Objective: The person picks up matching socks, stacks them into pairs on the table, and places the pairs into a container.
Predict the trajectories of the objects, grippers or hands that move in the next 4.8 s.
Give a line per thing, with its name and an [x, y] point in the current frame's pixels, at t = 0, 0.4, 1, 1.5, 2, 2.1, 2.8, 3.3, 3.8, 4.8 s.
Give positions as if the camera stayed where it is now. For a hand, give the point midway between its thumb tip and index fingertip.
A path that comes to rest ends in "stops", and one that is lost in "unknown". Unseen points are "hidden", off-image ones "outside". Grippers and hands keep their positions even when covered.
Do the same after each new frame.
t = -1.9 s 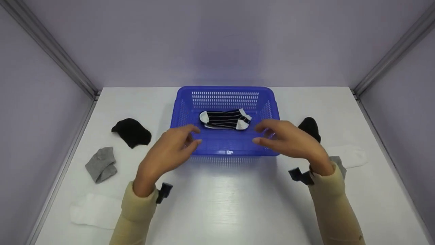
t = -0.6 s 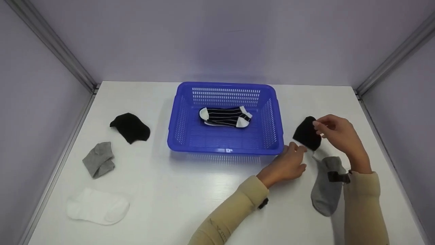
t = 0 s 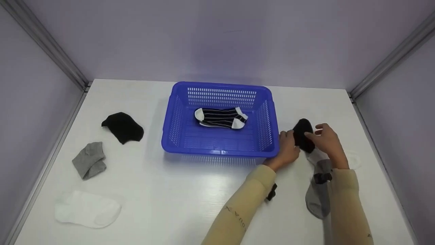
black ankle sock: [304, 135] [300, 151] [300, 156] [295, 172] [271, 183] [263, 185] [237, 193] [238, 193] [234, 183] [231, 183]
left hand: [294, 137] [290, 145] [294, 156] [285, 173] [259, 183] [251, 183] [218, 178] [229, 186] [214, 179] [211, 174]
right hand: [310, 129] [299, 142] [293, 138] [289, 156] [276, 166] [270, 169] [252, 179] [251, 186] [252, 177] [251, 176]

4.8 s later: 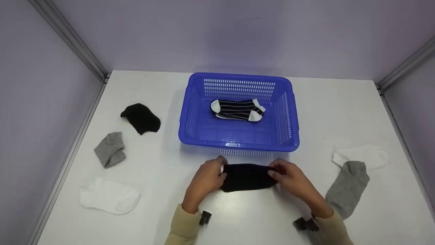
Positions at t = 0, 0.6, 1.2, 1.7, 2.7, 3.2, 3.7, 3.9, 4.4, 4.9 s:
left hand: [227, 167] [227, 165] [255, 172] [244, 161] [232, 171] [220, 169] [226, 163] [232, 171] [226, 173] [207, 161]
right hand: [268, 170] [268, 168] [257, 168] [256, 172] [264, 166] [264, 167] [263, 169] [258, 176] [258, 179] [232, 173]

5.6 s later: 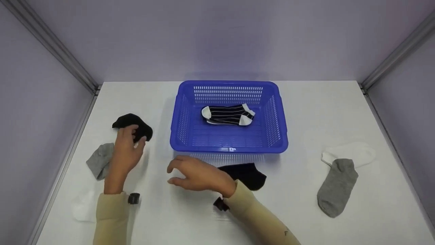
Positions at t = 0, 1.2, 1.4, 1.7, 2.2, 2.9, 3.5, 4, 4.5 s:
black ankle sock: [136, 127] [143, 135] [140, 136] [142, 146] [143, 158] [186, 174] [226, 183] [233, 184] [233, 183]
left hand: [143, 131] [131, 125] [133, 132] [138, 145] [146, 152] [183, 170] [212, 173] [224, 178] [223, 181]
right hand: [171, 174] [155, 139] [153, 141] [151, 148] [154, 163] [190, 177] [236, 175] [246, 173] [244, 176]

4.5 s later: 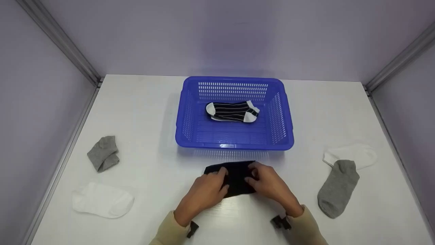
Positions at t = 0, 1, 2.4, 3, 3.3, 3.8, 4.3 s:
black ankle sock: [230, 164] [230, 164] [230, 164] [232, 170] [235, 169] [242, 169] [245, 147]
black ankle sock: [237, 180] [238, 171] [237, 174] [235, 171] [236, 171] [240, 169] [240, 146]
left hand: [227, 178] [217, 168] [217, 173] [218, 170] [217, 169] [215, 164] [217, 144]
right hand: [248, 172] [260, 162] [257, 168] [254, 172] [256, 169] [267, 166] [267, 145]

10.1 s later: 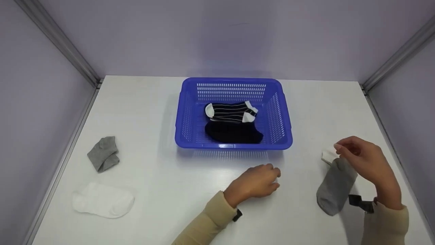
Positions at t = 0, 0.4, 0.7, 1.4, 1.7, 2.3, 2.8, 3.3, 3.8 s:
grey ankle sock: [336, 186] [336, 186] [337, 182] [321, 177] [295, 173] [253, 180] [243, 183] stops
left hand: [277, 180] [302, 186] [317, 193] [298, 186] [273, 167] [231, 170] [216, 171] [223, 182] [223, 182]
right hand: [333, 147] [346, 155] [344, 160] [330, 163] [309, 163] [274, 175] [268, 173] [261, 188] [261, 190]

